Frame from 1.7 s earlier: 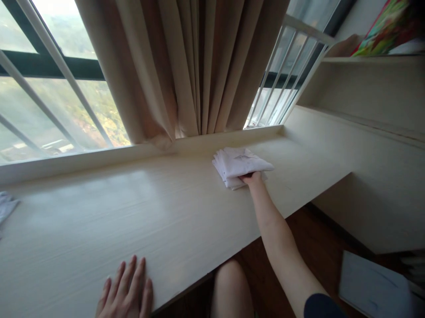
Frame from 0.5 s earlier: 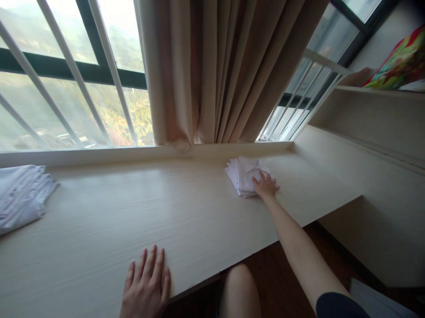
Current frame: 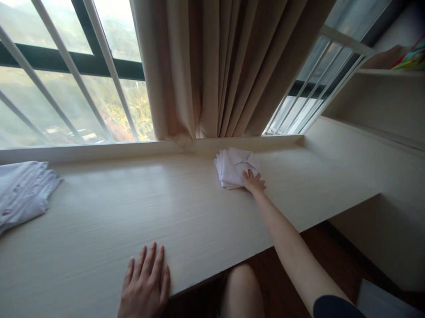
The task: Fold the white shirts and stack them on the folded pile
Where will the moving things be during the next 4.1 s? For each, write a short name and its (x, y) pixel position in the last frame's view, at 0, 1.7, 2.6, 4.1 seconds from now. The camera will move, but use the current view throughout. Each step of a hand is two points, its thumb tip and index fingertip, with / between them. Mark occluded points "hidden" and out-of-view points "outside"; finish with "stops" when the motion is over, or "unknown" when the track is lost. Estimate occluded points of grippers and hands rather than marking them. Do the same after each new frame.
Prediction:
white long-sleeved shirt: (23, 188) outside hidden hidden
left hand: (166, 272)/(165, 246) outside unknown
right hand: (247, 170)/(252, 170) (203, 209)/(203, 208) (176, 242)/(175, 223) unknown

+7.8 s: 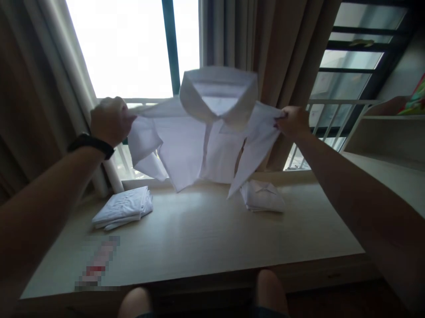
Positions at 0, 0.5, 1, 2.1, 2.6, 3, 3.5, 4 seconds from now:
white long-sleeved shirt: (209, 141) (205, 228) (201, 236) (201, 237) (201, 238) (201, 238) (202, 236) (203, 234)
left hand: (134, 116)/(122, 113) (145, 266)/(148, 262) (148, 259)/(141, 250) unknown

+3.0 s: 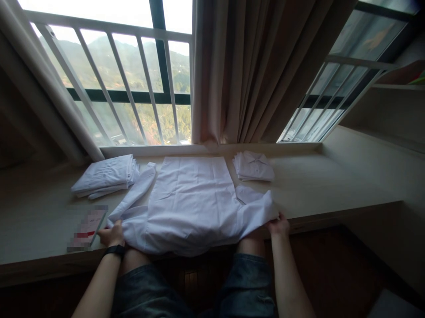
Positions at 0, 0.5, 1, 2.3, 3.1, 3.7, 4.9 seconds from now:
right hand: (278, 210)/(274, 205) (289, 202)/(280, 195) (329, 230)/(325, 223) unknown

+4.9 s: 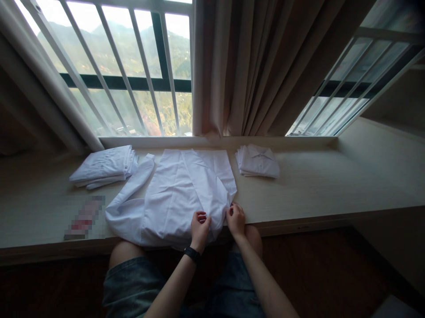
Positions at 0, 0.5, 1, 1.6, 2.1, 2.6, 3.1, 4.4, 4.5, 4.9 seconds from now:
left hand: (211, 216)/(206, 214) (218, 226)/(218, 223) (220, 233)/(222, 228) (212, 227)/(215, 226) (211, 226)/(216, 224) (213, 229)/(215, 227) (204, 204)/(202, 199) (219, 204)/(218, 193) (218, 205)/(216, 193) (214, 205)/(212, 195)
right hand: (230, 210)/(228, 209) (220, 186)/(220, 184) (223, 185)/(222, 185) (202, 167)/(201, 163) (200, 163)/(198, 160) (193, 157)/(191, 154) (228, 195)/(228, 190) (232, 194)/(235, 189) (232, 194)/(235, 189) (235, 188)/(237, 186)

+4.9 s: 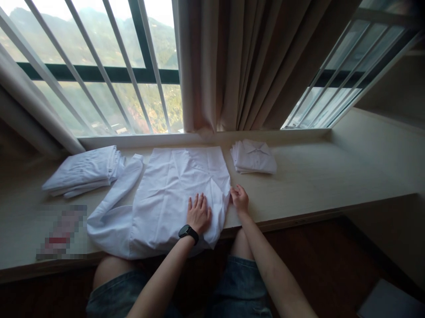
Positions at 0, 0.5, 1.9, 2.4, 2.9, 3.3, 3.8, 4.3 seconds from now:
right hand: (231, 188)/(234, 186) (219, 181)/(217, 185) (215, 237)/(216, 243) (213, 241)/(216, 239) (217, 248)/(215, 257) (211, 237)/(213, 237) (213, 235)/(218, 241) (216, 227)/(215, 235)

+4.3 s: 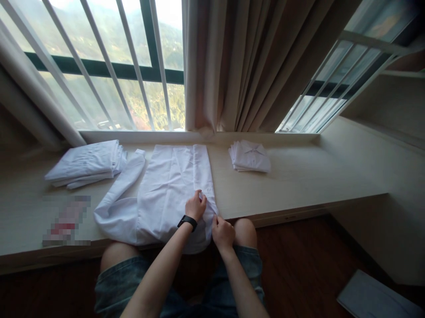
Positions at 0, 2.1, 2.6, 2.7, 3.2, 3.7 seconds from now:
left hand: (204, 195)/(203, 191) (120, 201)/(107, 201) (124, 158)/(119, 158) (151, 167)/(147, 164) (167, 232)/(170, 216) (147, 226)/(149, 220)
right hand: (216, 216)/(215, 224) (200, 207)/(198, 196) (200, 207)/(199, 196) (199, 203)/(199, 194) (177, 194)/(184, 184) (171, 207)/(170, 207)

